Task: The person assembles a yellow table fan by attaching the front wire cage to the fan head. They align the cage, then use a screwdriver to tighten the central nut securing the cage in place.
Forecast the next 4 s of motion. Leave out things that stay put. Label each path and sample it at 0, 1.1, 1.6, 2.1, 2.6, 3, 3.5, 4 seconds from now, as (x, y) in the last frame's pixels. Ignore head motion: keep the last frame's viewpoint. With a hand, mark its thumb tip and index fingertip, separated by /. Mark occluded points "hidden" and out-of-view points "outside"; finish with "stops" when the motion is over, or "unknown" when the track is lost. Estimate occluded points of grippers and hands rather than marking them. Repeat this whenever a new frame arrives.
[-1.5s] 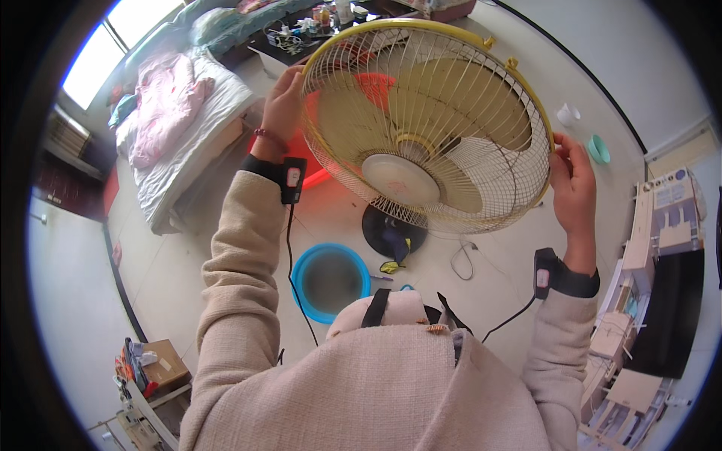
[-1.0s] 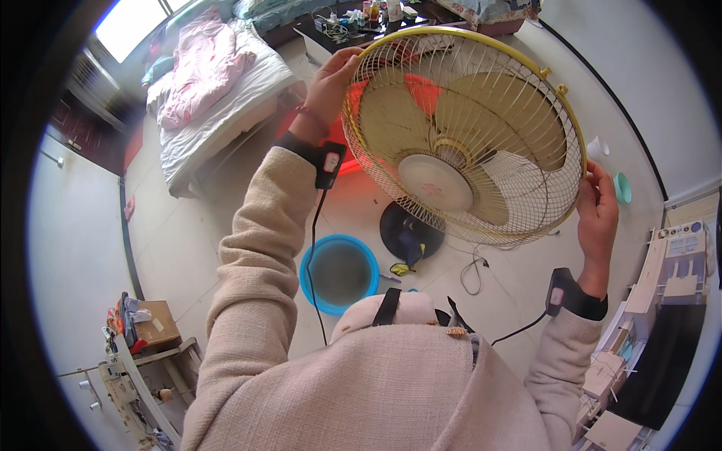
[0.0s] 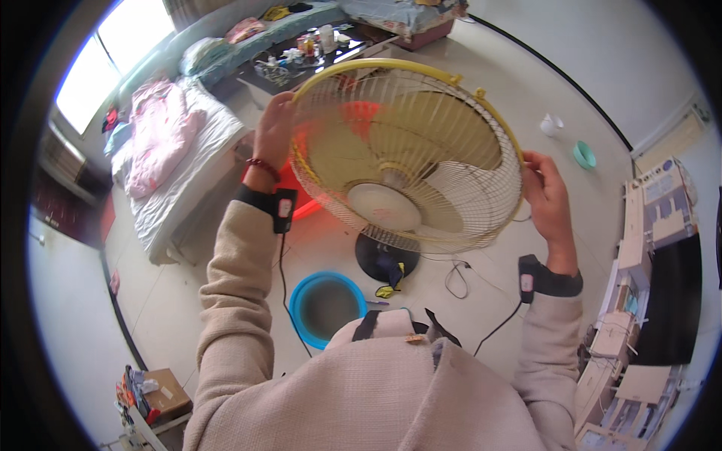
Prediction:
yellow fan with wire cage: (406, 156) (412, 158) (416, 160) (420, 162) (414, 162) (421, 165) (432, 166) (434, 170)
left hand: (288, 103)/(295, 96) (302, 95)/(313, 88) (311, 87)/(322, 83) (328, 78)/(338, 71) (351, 73)/(360, 66) (367, 75)/(376, 62) (395, 74)/(405, 65) (434, 83)/(440, 71)

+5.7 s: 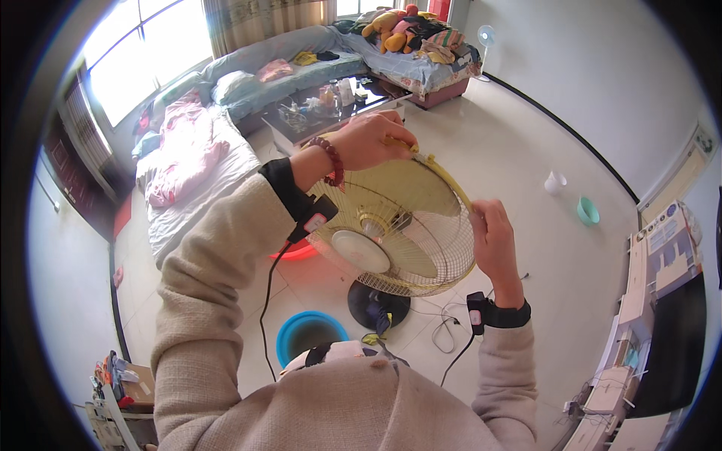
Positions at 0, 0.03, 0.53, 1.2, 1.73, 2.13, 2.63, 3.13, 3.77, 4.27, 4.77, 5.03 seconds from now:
yellow fan with wire cage: (386, 219) (385, 219) (386, 220) (392, 221) (404, 216) (404, 214) (395, 211) (396, 209) (395, 207) (392, 207) (394, 210) (395, 214)
small metal screw: hidden hidden hidden hidden (497, 286) (467, 312) hidden hidden hidden hidden hidden hidden
left hand: (401, 154)/(410, 145) (402, 155)/(411, 146) (407, 166)/(417, 153) (411, 163)/(424, 153) (404, 149)/(415, 140) (409, 146)/(418, 137) (424, 149)/(430, 137) (430, 147)/(434, 138) (424, 143)/(426, 134) (418, 136)/(422, 127) (425, 146)/(429, 137) (423, 150)/(425, 144)
right hand: (474, 216)/(474, 208) (474, 216)/(475, 208) (472, 220)/(474, 213) (471, 218)/(473, 210) (523, 266)/(500, 256) (471, 310)/(461, 305) (435, 296)/(433, 294) (422, 288)/(426, 280) (427, 284)/(429, 279) (434, 283)/(434, 280) (449, 288)/(454, 280) (450, 290)/(455, 283)

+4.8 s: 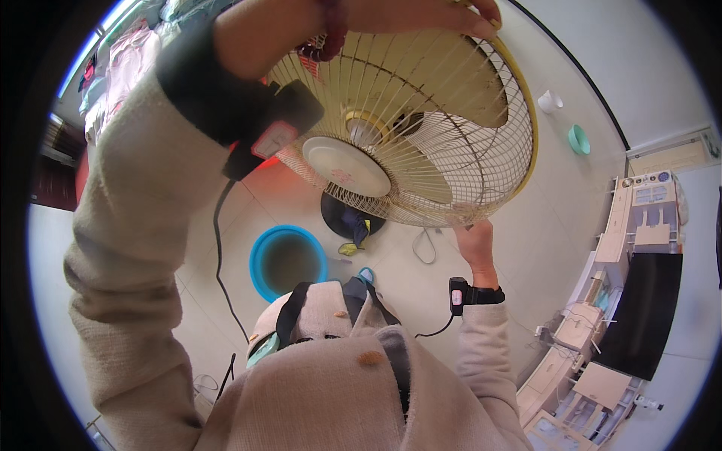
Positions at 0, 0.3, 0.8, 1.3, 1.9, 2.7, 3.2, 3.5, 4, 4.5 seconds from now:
yellow fan with wire cage: (393, 118) (395, 124) (393, 124) (394, 125) (408, 118) (452, 116) (445, 109) (426, 112) (415, 108) (415, 116)
left hand: (481, 31)/(480, 20) (491, 38)/(482, 29) (488, 33)/(473, 25) (464, 32)/(463, 23) (441, 32)/(457, 23) (427, 28)/(444, 19) (465, 40)/(478, 28) (464, 33)/(475, 23) outside outside
right hand: (451, 218)/(457, 207) (454, 222)/(460, 213) (473, 225)/(475, 214) (482, 221)/(487, 210) (489, 205)/(487, 202) (505, 169)/(508, 170) (520, 103)/(531, 83) (482, 54)/(497, 48) (466, 36)/(489, 32) (460, 24)/(470, 22)

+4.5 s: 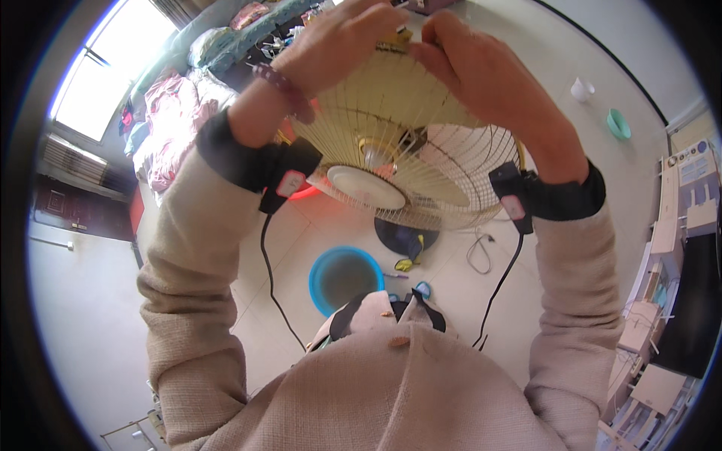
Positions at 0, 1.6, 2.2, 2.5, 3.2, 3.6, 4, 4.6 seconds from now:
yellow fan with wire cage: (400, 138) (368, 150) (373, 144) (376, 143) (381, 138) (380, 139) (381, 142) (378, 136)
left hand: (396, 24)/(416, 1) (252, 138)/(260, 133) (297, 155)/(303, 141) (306, 157)/(311, 143) (288, 147)/(303, 139) (299, 148)/(303, 142) (300, 143)/(302, 136) (294, 141)/(297, 125)
right hand: (414, 48)/(427, 41) (400, 36)/(409, 33) (367, 40)/(389, 35) (371, 43)/(388, 38) (393, 35)/(405, 34) (393, 32)/(403, 31) (402, 31)/(417, 33) (443, 34)/(432, 26)

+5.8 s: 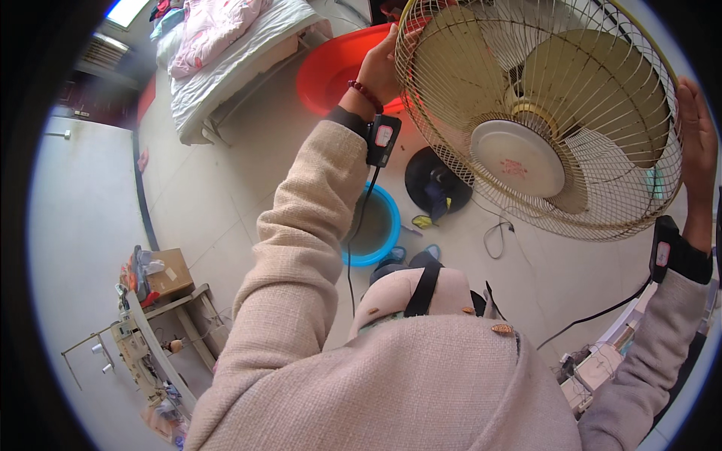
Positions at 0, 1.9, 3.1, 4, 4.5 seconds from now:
yellow fan with wire cage: (539, 113) (530, 101) (521, 101) (594, 139) (598, 140)
left hand: (385, 26)/(425, 33) (389, 70)/(398, 57) outside (583, 31)/(594, 18) (607, 55)/(629, 50)

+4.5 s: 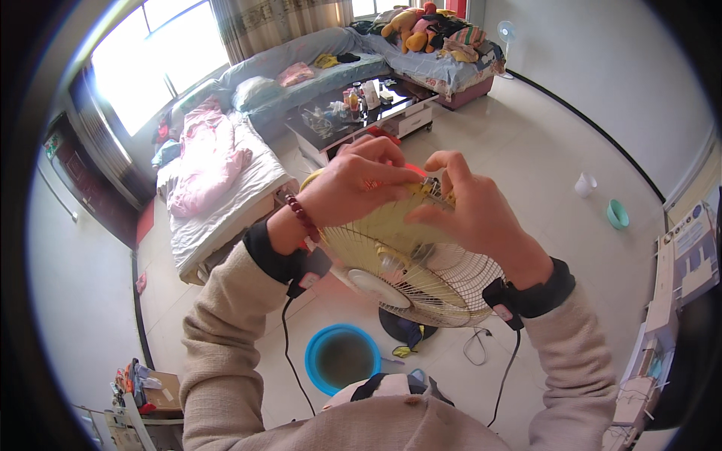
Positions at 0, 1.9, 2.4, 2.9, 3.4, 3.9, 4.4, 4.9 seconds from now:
yellow fan with wire cage: (406, 250) (436, 252) (430, 252) (418, 252) (424, 251) stops
small metal screw: hidden (532, 306) (502, 338) (530, 312) (480, 198) (464, 195) (454, 188) (445, 183)
left hand: (400, 194)/(415, 178) (413, 187)/(423, 174) (424, 191)/(434, 176) (424, 199)/(431, 180) (429, 199)/(438, 180) (433, 201)/(445, 181) (444, 201)/(455, 184) (437, 198)/(447, 179)
right hand: (409, 215)/(433, 164) (543, 293)/(534, 285) (511, 331)/(507, 331) (536, 306)/(528, 302) (489, 207)/(483, 209) (471, 204)/(474, 200) (465, 195)/(471, 191) (457, 191)/(456, 189)

